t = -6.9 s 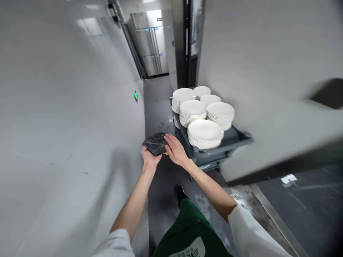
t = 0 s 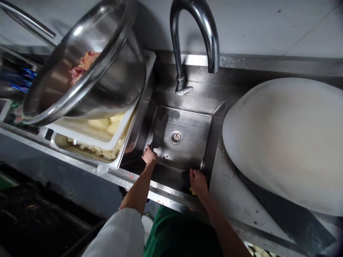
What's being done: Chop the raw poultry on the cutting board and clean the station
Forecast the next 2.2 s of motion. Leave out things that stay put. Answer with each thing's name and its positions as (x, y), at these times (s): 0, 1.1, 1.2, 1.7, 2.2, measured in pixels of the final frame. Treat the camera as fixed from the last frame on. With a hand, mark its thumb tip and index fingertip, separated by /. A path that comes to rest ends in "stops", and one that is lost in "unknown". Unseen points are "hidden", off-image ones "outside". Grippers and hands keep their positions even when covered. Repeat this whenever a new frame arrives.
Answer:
dark scouring cloth with yellow sponge: (188, 181) (189, 180) (189, 180) (191, 170) (198, 140)
black-handled steel cleaver: (155, 150) (161, 140) (162, 139) (154, 135) (154, 135)
right hand: (191, 170)/(190, 176) (191, 170)/(190, 176) (188, 171)/(190, 175) (191, 165)/(191, 164) (206, 130)/(206, 134)

